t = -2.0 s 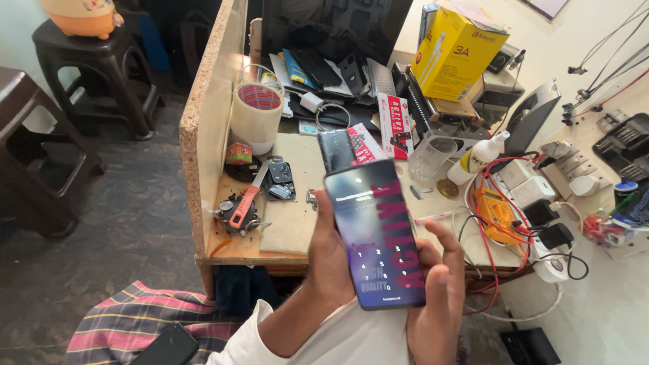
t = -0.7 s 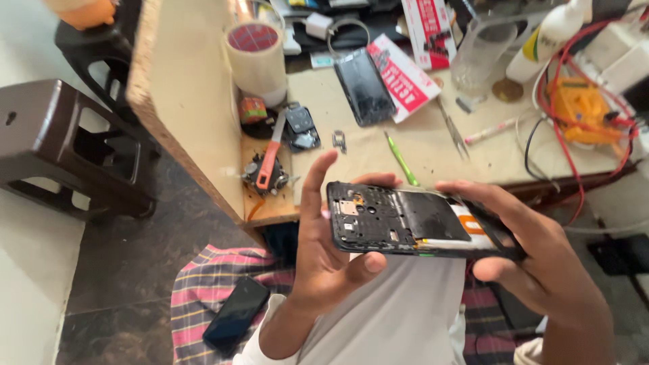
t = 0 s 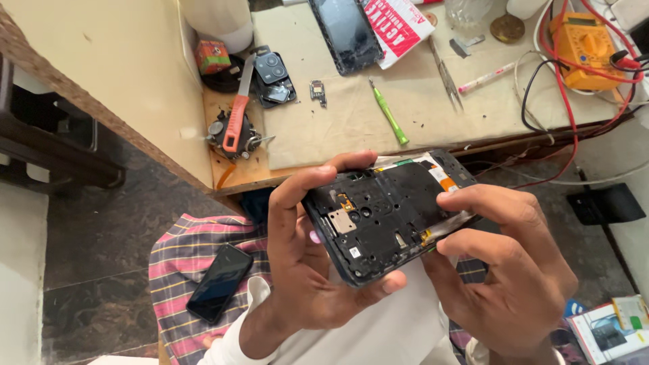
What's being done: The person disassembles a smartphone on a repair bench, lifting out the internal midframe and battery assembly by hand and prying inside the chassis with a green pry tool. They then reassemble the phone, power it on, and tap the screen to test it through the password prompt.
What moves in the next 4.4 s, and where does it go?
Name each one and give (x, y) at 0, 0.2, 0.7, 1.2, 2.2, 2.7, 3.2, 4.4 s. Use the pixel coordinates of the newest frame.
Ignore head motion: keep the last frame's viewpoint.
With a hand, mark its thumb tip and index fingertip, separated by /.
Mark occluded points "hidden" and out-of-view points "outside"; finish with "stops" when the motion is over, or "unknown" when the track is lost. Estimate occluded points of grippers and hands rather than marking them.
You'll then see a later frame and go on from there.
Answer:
backless smartphone with printed screen film: (390, 216) (391, 224) (396, 230) (397, 231) (397, 232) (398, 234) (406, 172) (389, 91)
left hand: (402, 287)/(327, 166) (412, 299)/(331, 181) (421, 313)/(340, 193) (424, 312)/(345, 197) (423, 310)/(347, 191) (426, 309)/(348, 194) (417, 231)/(338, 121) (415, 97)/(404, 66)
right hand: (416, 237)/(450, 236) (415, 244)/(454, 239) (421, 247)/(457, 241) (428, 250)/(458, 241) (420, 244)/(461, 242) (426, 248)/(461, 242) (455, 184)/(515, 154) (434, 120)/(473, 63)

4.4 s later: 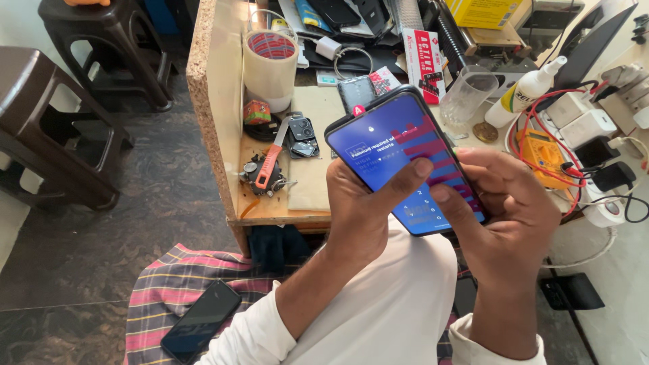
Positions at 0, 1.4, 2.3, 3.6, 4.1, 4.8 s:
backless smartphone with printed screen film: (406, 162) (412, 168) (420, 173) (413, 165) (418, 164) (418, 164)
left hand: (426, 168)/(420, 147) (434, 172)/(429, 152) (440, 177)/(439, 163) (412, 163)/(412, 148) (358, 153)/(390, 137) (359, 153)/(397, 136)
right hand: (436, 188)/(465, 153) (447, 206)/(476, 168) (452, 206)/(484, 170) (449, 249)/(470, 163) (441, 240)/(476, 161) (449, 242)/(478, 160)

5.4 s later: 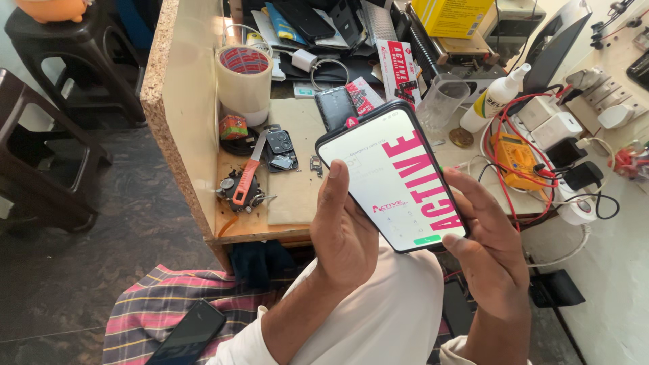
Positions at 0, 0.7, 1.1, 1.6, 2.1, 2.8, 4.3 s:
left hand: (331, 167)/(366, 145) (328, 167)/(365, 142) (324, 166)/(363, 142) (352, 172)/(375, 151) (406, 191)/(399, 160) (405, 189)/(397, 160) (408, 188)/(401, 163)
right hand: (451, 248)/(450, 173) (441, 254)/(453, 172) (429, 234)/(448, 171) (415, 248)/(443, 174) (410, 247)/(447, 186) (406, 246)/(448, 186) (406, 245)/(454, 186)

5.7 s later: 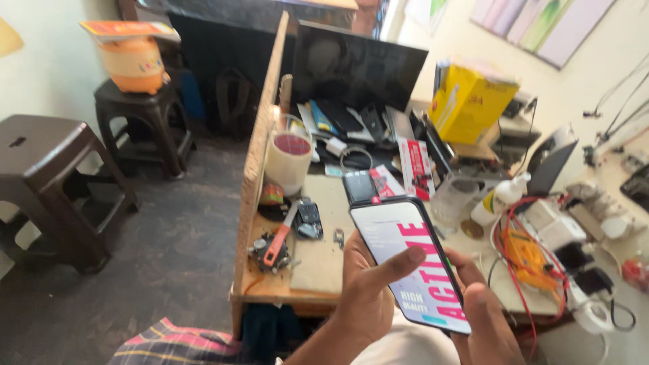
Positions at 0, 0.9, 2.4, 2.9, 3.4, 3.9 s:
backless smartphone with printed screen film: (410, 264) (393, 229) (392, 234) (367, 248) (361, 248) (370, 261)
left hand: (422, 250)/(412, 219) (419, 270)/(370, 191) (414, 268)/(371, 195) (385, 260)/(347, 212) (385, 258)/(329, 213) (357, 266)/(308, 223)
right hand: (484, 284)/(439, 253) (419, 282)/(408, 242) (421, 280)/(415, 244) (390, 273)/(375, 247) (362, 290)/(370, 252) (382, 284)/(376, 259)

